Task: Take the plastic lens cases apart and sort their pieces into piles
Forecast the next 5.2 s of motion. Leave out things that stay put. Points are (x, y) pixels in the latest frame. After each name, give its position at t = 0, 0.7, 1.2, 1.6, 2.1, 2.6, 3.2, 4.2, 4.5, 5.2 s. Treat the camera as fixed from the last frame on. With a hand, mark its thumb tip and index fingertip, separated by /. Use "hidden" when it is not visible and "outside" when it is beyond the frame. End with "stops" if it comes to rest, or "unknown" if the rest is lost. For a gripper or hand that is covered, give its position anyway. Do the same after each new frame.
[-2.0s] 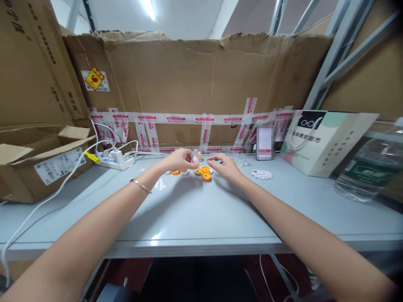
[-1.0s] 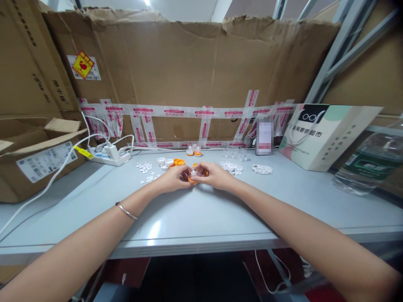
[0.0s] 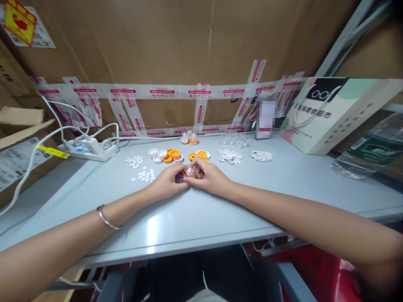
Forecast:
clear plastic dome cover: (190, 169) (192, 171) (191, 168) (189, 167) (190, 163) (255, 124) (235, 142) hidden hidden hidden
left hand: (189, 182)/(190, 178) (191, 178)/(193, 172) (194, 177)/(192, 172) (193, 177)/(190, 172) (192, 183)/(189, 182) (192, 183)/(190, 179) (192, 183)/(190, 180) (191, 182)/(193, 170) (192, 181)/(190, 173) (191, 179)/(193, 177)
right hand: (185, 181)/(190, 171) (188, 178)/(194, 171) (188, 177)/(197, 170) (186, 175)/(194, 169) (186, 172)/(188, 167) (253, 125)/(258, 119) (231, 147)/(231, 139) (188, 177)/(188, 173) (186, 174)/(185, 172) (187, 172)/(185, 174)

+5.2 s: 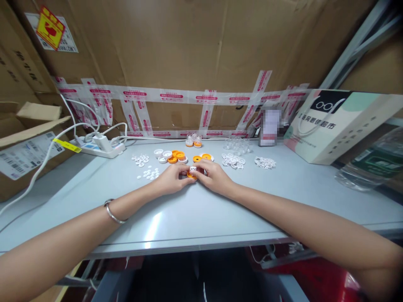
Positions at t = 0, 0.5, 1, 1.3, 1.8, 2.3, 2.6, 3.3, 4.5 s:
white lens holder stem: (193, 169) (194, 163) (194, 148) (197, 152) (196, 160) (196, 164) (195, 161) (190, 156) (193, 157)
left hand: (196, 179)/(197, 178) (195, 181)/(197, 175) (195, 157)/(194, 149) (197, 159)/(203, 151) (193, 163)/(200, 159) (191, 165)/(196, 164) (192, 164)/(199, 162) (190, 161)/(192, 157) (193, 160)/(195, 163)
right hand: (192, 173)/(191, 174) (192, 165)/(194, 166) (191, 152)/(197, 154) (199, 154)/(198, 157) (199, 157)/(192, 158) (197, 163)/(191, 163) (195, 162)/(191, 161) (199, 154)/(200, 158) (199, 158)/(193, 157)

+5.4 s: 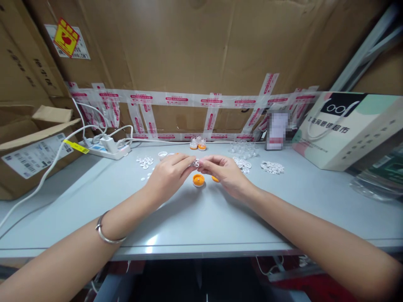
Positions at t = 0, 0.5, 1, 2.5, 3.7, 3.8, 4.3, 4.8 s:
white lens holder stem: (196, 164) (200, 165) (201, 166) (191, 152) hidden hidden hidden hidden
small white lens basket: (197, 164) (201, 165) (202, 166) (238, 158) hidden hidden hidden hidden
left hand: (195, 167)/(198, 163) (195, 168)/(201, 164) (195, 169)/(202, 166) (192, 160)/(192, 154) (203, 180)/(199, 167) (202, 183)/(197, 168) (202, 186)/(197, 179) (200, 189)/(196, 183)
right hand: (201, 162)/(198, 164) (202, 165)/(196, 160) (202, 165)/(197, 164) (239, 158)/(237, 159) (272, 162)/(271, 162) (273, 162)/(272, 162) (207, 172)/(207, 166) (200, 186)/(200, 180)

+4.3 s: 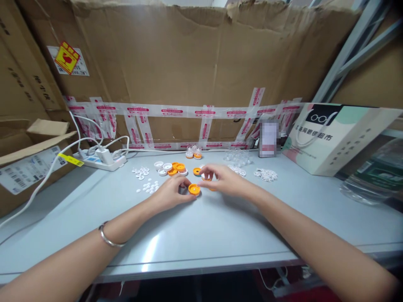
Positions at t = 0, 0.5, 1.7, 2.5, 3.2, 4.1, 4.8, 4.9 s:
orange plastic cap: (195, 190) (194, 190) (166, 157) (167, 161) stops
left hand: (196, 196)/(192, 189) (195, 199)/(192, 193) (163, 157)/(164, 158) (184, 176)/(188, 179) (192, 195)/(192, 196) (182, 182)/(183, 184) (136, 178)/(138, 181) (137, 179)/(139, 182)
right hand: (201, 182)/(201, 176) (195, 197)/(195, 190) (202, 178)/(198, 175) (192, 209)/(199, 189) (197, 203)/(194, 195) stops

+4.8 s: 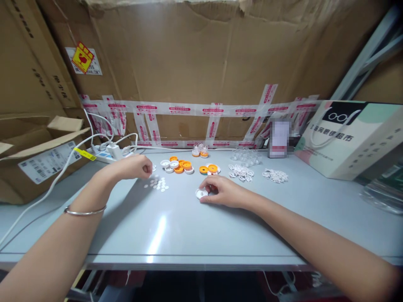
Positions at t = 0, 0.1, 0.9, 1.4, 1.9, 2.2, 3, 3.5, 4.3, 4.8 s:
tiny white disc: hidden hidden hidden hidden hidden hidden hidden (203, 192) (200, 175) (195, 172)
left hand: (144, 174)/(146, 177) (145, 175)/(147, 178) (150, 175)/(152, 177) (152, 177)/(154, 178) (153, 181)/(153, 178) (201, 200)/(202, 189) (205, 199)/(202, 195) (207, 202)/(201, 195) (204, 183)/(203, 178) (197, 175)/(196, 176)
right hand: (202, 201)/(201, 192) (202, 201)/(201, 192) (202, 201)/(201, 192) (202, 201)/(200, 192) (202, 202)/(199, 190) (203, 196)/(202, 192) (205, 200)/(207, 196) (205, 199)/(206, 196) (203, 178)/(201, 180) (197, 174)/(197, 174)

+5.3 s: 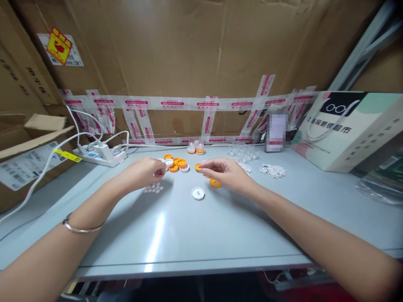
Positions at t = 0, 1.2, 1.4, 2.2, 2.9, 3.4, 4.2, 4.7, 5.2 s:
round white plastic base: (198, 193) (197, 193) (198, 193) (198, 192) (195, 191) (195, 191) (213, 150) (209, 166) (207, 166)
small white plastic insert: hidden hidden hidden hidden hidden hidden (195, 192) (189, 180) (138, 153)
left hand: (162, 176)/(162, 179) (194, 190)/(190, 192) (195, 190)/(190, 193) (196, 190)/(191, 191) (119, 176)/(121, 177) (126, 179)/(122, 179) (190, 190)/(199, 187) (184, 179)/(189, 183) (136, 155)/(141, 153)
right hand: (201, 172)/(198, 169) (197, 199)/(198, 193) (198, 199)/(198, 193) (197, 197)/(197, 191) (199, 198)/(196, 189) (198, 200)/(194, 188) (212, 155)/(213, 148) (210, 171)/(210, 164) (207, 171)/(207, 164)

